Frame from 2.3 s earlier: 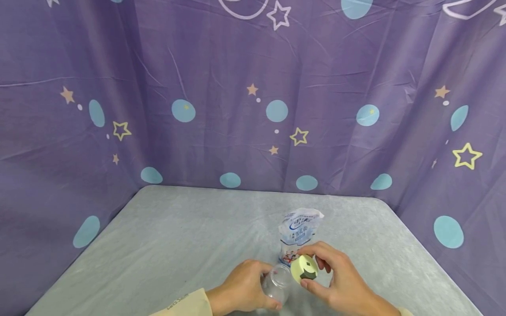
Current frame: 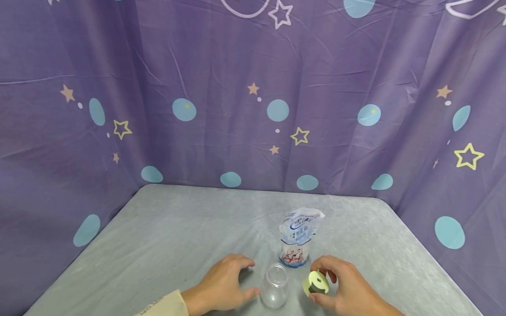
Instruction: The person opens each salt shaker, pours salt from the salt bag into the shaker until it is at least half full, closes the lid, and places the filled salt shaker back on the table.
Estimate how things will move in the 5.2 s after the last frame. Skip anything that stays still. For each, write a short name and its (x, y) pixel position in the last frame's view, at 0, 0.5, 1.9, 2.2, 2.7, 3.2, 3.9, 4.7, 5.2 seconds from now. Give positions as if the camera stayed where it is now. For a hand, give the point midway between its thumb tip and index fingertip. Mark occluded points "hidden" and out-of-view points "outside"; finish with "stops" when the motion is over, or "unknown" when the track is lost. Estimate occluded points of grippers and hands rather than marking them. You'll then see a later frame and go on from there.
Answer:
light green shaker lid: (316, 284) (320, 292) (324, 307) stops
left hand: (252, 278) (246, 273) (239, 273) (239, 273) (239, 271) (243, 263) (251, 250) (265, 237) (273, 230)
right hand: (305, 288) (309, 295) (313, 311) (313, 308) (312, 294) (313, 289) (312, 285) (314, 280) (314, 280)

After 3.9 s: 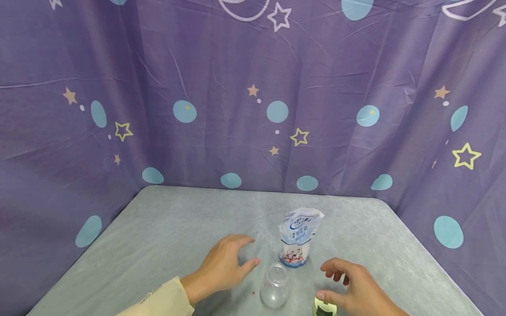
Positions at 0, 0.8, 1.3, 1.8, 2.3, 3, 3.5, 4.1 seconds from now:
left hand: (251, 249) (265, 237) (273, 230) (281, 223) (288, 216) (294, 216) stops
right hand: (312, 284) (314, 280) (314, 279) (313, 272) (312, 269) (312, 259) (309, 251) (303, 249)

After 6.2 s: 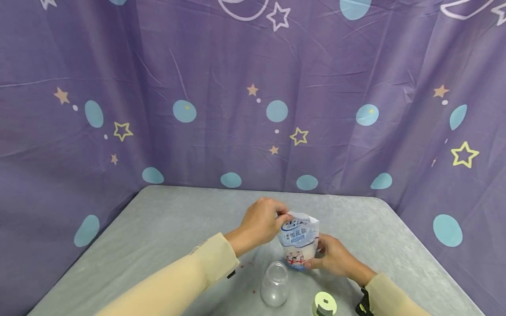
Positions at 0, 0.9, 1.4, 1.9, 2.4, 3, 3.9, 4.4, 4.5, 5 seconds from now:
blue and white salt bag: (299, 241) (305, 244) (309, 246) (312, 248) (314, 249) (314, 249) (316, 252) (315, 254) stops
left hand: (286, 220) (275, 231) (277, 232) (273, 237) (271, 241) (269, 244) (269, 251) (267, 256) (266, 257) (267, 260)
right hand: (297, 254) (312, 256) (317, 259) (324, 261) (331, 257) (335, 255) (338, 257) (340, 258) stops

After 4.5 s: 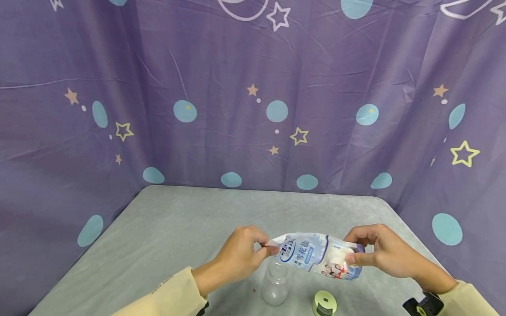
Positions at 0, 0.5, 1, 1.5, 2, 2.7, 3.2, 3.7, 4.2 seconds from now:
right hand: (340, 257) (342, 258) (339, 254) (338, 249) (337, 246) (335, 243) (334, 241) (332, 239) (331, 238)

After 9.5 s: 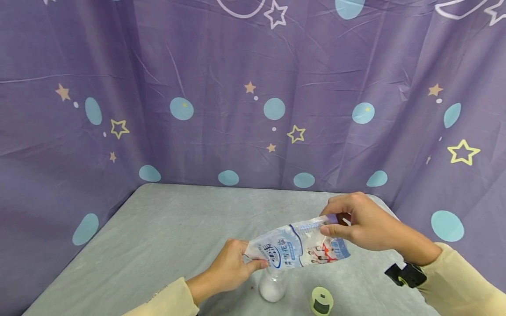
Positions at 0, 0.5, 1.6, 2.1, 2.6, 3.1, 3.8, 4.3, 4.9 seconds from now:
right hand: (315, 231) (314, 229) (312, 226) (310, 227) (308, 225) stops

